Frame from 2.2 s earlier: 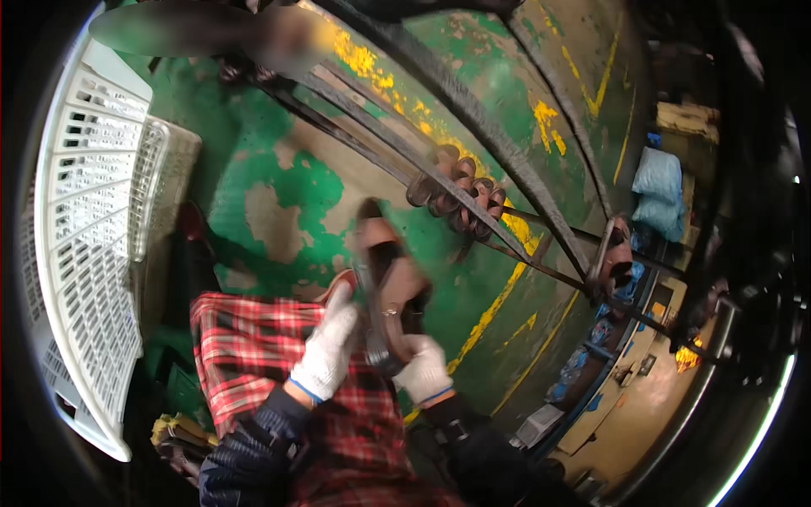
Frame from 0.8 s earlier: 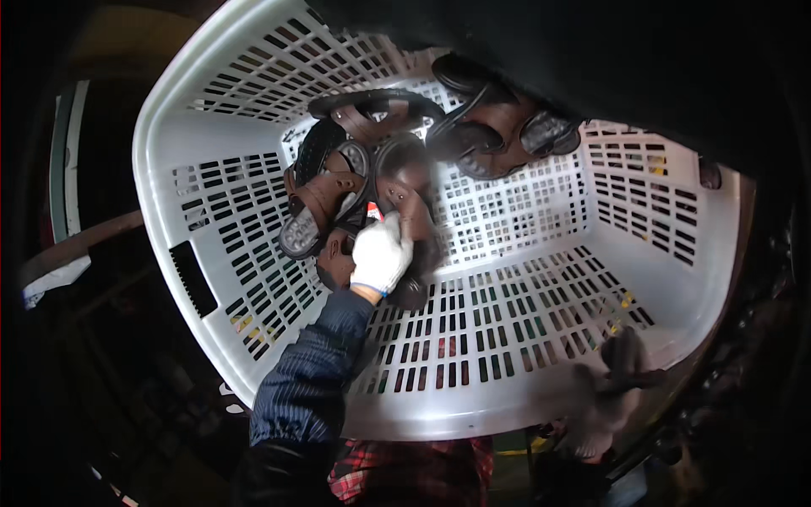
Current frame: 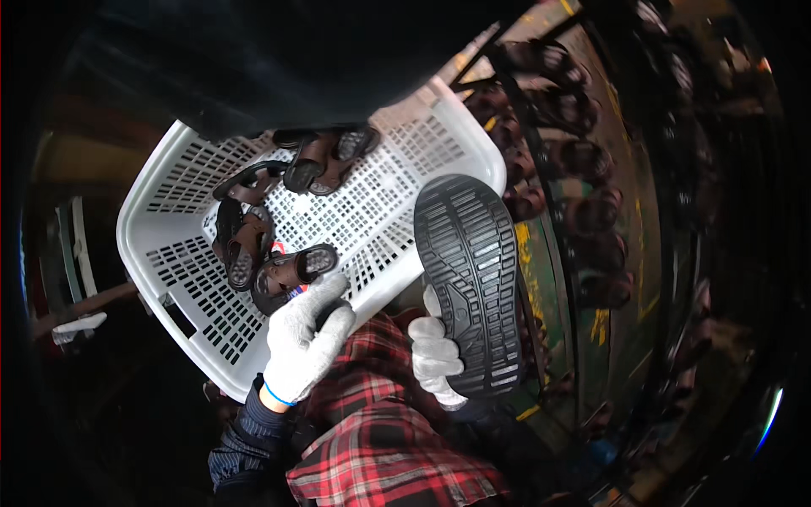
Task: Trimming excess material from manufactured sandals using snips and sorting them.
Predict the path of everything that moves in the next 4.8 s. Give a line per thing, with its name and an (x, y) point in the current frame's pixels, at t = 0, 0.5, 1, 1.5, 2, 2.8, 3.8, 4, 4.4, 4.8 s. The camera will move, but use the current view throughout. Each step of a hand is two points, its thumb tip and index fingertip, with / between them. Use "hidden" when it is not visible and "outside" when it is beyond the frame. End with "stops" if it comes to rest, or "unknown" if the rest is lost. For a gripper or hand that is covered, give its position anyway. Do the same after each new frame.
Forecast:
red-handled snips: (441, 291) (492, 336) (554, 389) (519, 364) (501, 374) hidden (429, 251) (441, 255) (366, 276) (404, 299)
brown perforated sandal: (469, 285) (490, 335) (492, 379) (495, 372) (493, 370) (478, 380) hidden hidden hidden hidden
brown cross-strap sandal: (294, 275) (294, 275) (294, 275) (294, 275) (294, 275) hidden (291, 275) (295, 276) (304, 269) (429, 274)
left hand: (339, 317)/(335, 286) (446, 357)/(441, 302) (491, 366)/(496, 322) (498, 369)/(502, 326) (491, 360)/(492, 343) (463, 385)/(462, 369) (286, 310)/(271, 282) (296, 279)/(280, 267) (295, 284)/(280, 240) (333, 324)/(289, 267)
right hand: (450, 308)/(441, 324) (464, 356)/(462, 338) (526, 413)/(549, 377) (533, 382)/(553, 354) (519, 413)/(524, 405) (484, 408)/(486, 399) (421, 249)/(423, 233) (431, 257)/(428, 244) (359, 310)/(358, 275) (457, 315)/(416, 322)

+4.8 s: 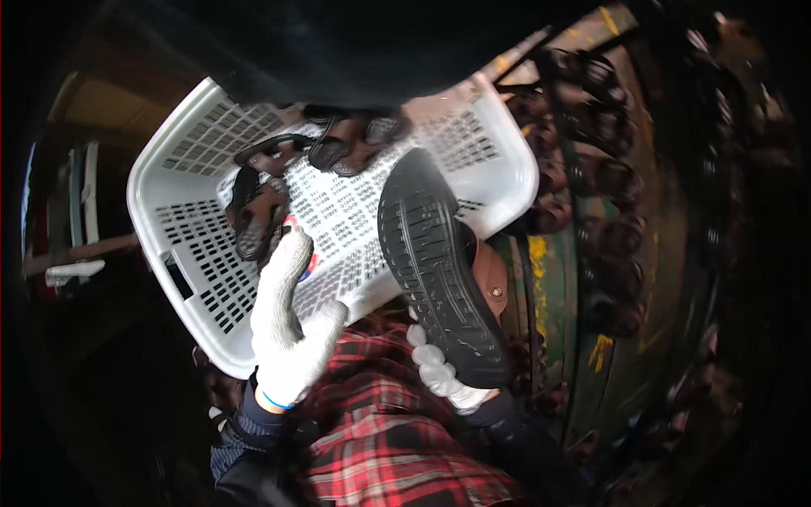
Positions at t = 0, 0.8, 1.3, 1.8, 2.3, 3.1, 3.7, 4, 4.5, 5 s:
red-handled snips: (413, 294) (525, 379) (533, 365) (533, 352) (588, 377) (637, 461) (686, 380) (688, 375) (687, 369) (675, 371)
brown cross-strap sandal: (444, 273) (447, 342) (409, 331) (411, 301) (553, 404) (689, 388) (690, 365) (691, 362) stops
brown heel-strap sandal: hidden (721, 230) (721, 230) (721, 230) (721, 230) (687, 332) (705, 355) stops
left hand: (334, 309)/(296, 240) (470, 362)/(494, 318) (419, 337)/(464, 320) (377, 314)/(414, 285) (509, 415)/(548, 359) (678, 377)/(696, 341) (638, 421)/(670, 408) (639, 420)/(669, 407) (636, 418)/(669, 402) (640, 413)/(667, 402)
right hand: (467, 320)/(422, 321) (498, 410)/(497, 381) (534, 400)/(567, 365) (539, 381)/(555, 367) (553, 392)/(569, 358) (619, 460)/(648, 450) (675, 391)/(673, 385) (675, 388)/(676, 381) (671, 383)/(673, 376) (665, 370)/(662, 367)

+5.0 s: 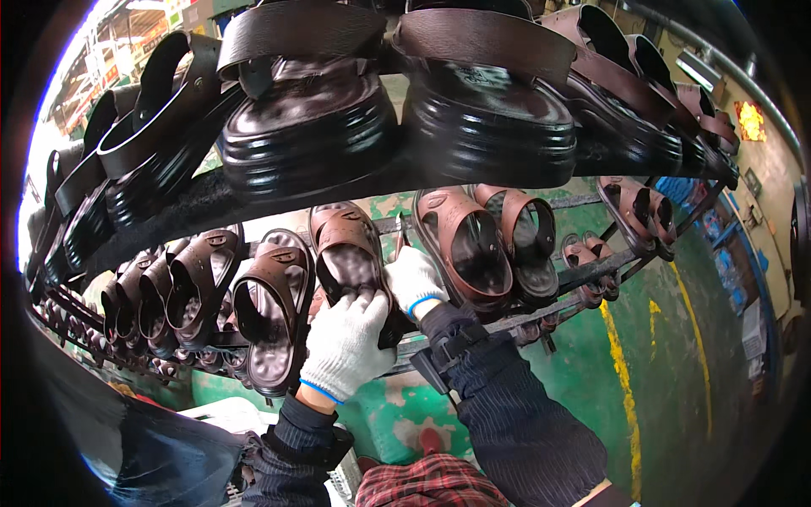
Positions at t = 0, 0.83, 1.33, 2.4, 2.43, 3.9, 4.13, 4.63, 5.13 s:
red-handled snips: (400, 238) (587, 249) (306, 463) hidden hidden (349, 473) (438, 457) (361, 465) (285, 461)
brown cross-strap sandal: (348, 257) (349, 255) hidden hidden hidden (271, 325) stops
brown slide sandal: outside outside outside (268, 470) (267, 468) (322, 481) (415, 466) (489, 332) hidden
left hand: (391, 349)/(380, 302) (393, 339)/(389, 294) outside outside outside (290, 493)/(299, 471) (399, 467)/(410, 453) (444, 455)/(432, 444) outside
right hand: (389, 267)/(396, 263) (559, 265)/(571, 240) (310, 477)/(299, 459) (259, 499)/(262, 499) (257, 495)/(259, 501) (344, 496)/(335, 470) (433, 469)/(426, 463) (499, 345)/(500, 332) (292, 480)/(286, 467)

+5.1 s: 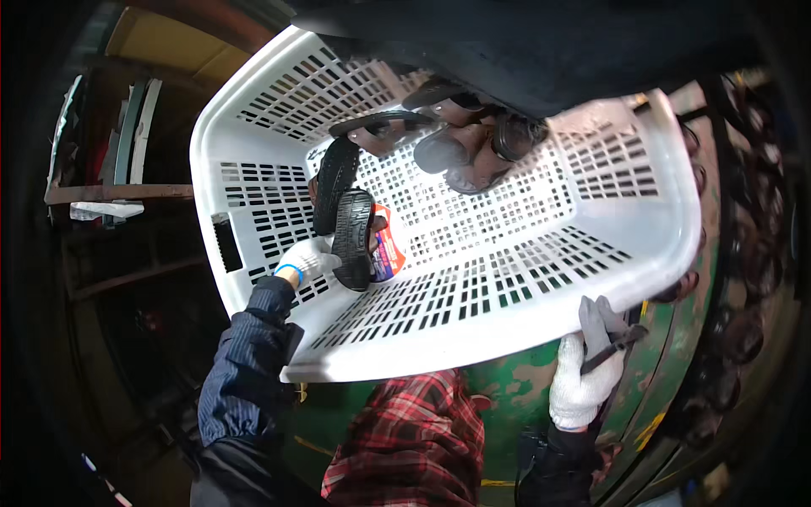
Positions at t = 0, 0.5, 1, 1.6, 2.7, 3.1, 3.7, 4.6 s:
red-handled snips: (613, 349) (606, 322) (619, 373) (564, 442) hidden hidden hidden hidden
brown perforated heel-strap sandal: (355, 238) (373, 220) (557, 162) (567, 204) hidden hidden hidden hidden
left hand: (345, 264)/(333, 251) (372, 250)/(357, 227) (451, 252)/(458, 220) (538, 209)/(538, 195) outside/(506, 443) outside/(569, 504) (577, 461)/(599, 405) unknown
right hand: (565, 343)/(586, 317) (577, 319)/(592, 285) (577, 372)/(599, 328) (536, 436)/(553, 415) outside outside unknown

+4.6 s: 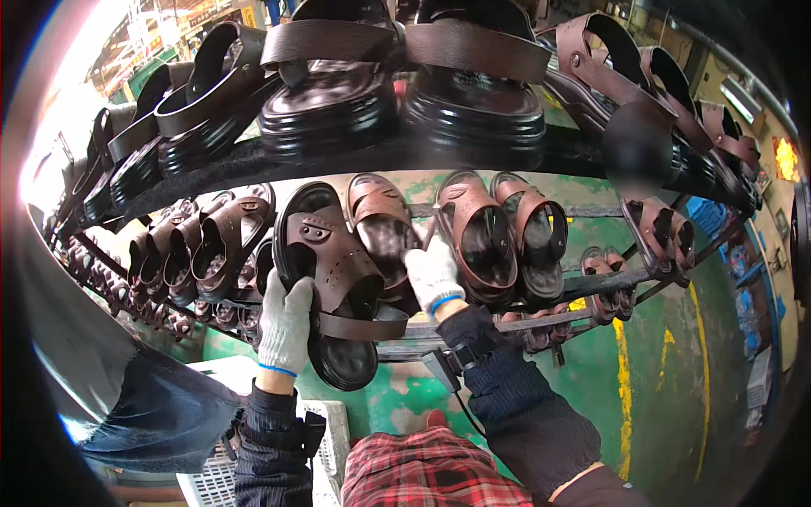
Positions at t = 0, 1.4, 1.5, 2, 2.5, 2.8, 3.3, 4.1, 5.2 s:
red-handled snips: (427, 236) (278, 400) (273, 406) (256, 440) (270, 471) (243, 420) (266, 424) hidden (273, 427)
brown sandal with black sole: hidden (272, 505) outside (247, 473) (235, 434) (265, 434) (217, 433) (543, 330) hidden
left hand: (305, 282)/(300, 274) outside (277, 506)/outside (237, 482)/(236, 474) (233, 448)/(253, 428) (251, 453)/(275, 426) (201, 444)/(227, 413) (493, 420)/(494, 399) (252, 473)/(248, 475)
right hand: (407, 253)/(415, 232) (278, 425)/(267, 410) (284, 416)/(266, 403) (260, 465)/(264, 451) (274, 476)/(260, 464) (248, 443)/(226, 427) (261, 459)/(252, 432) (561, 337)/(565, 331) (278, 430)/(267, 417)

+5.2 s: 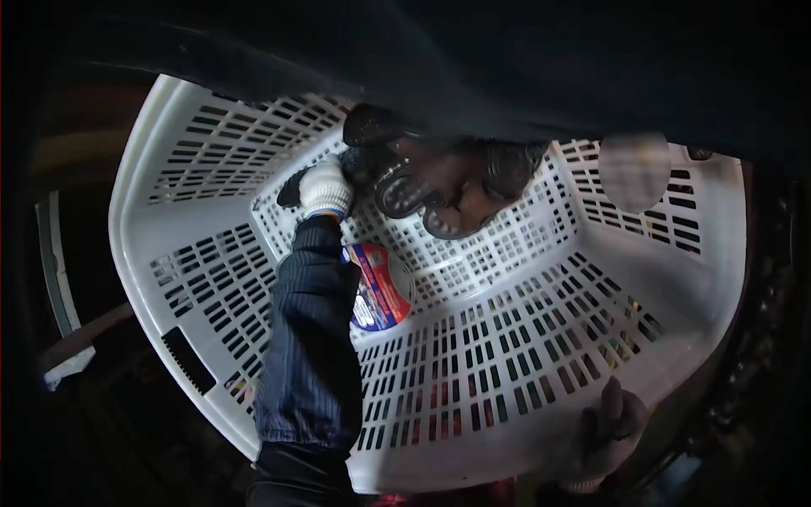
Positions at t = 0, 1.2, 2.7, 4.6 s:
red-handled snips: (606, 433) hidden outside (593, 427)
brown studded sandal: (327, 177) hidden outside hidden
brown leather sandal: (418, 181) (418, 181) (418, 181) (432, 200)
left hand: (347, 176)/(336, 165) outside outside (424, 192)/(413, 181)

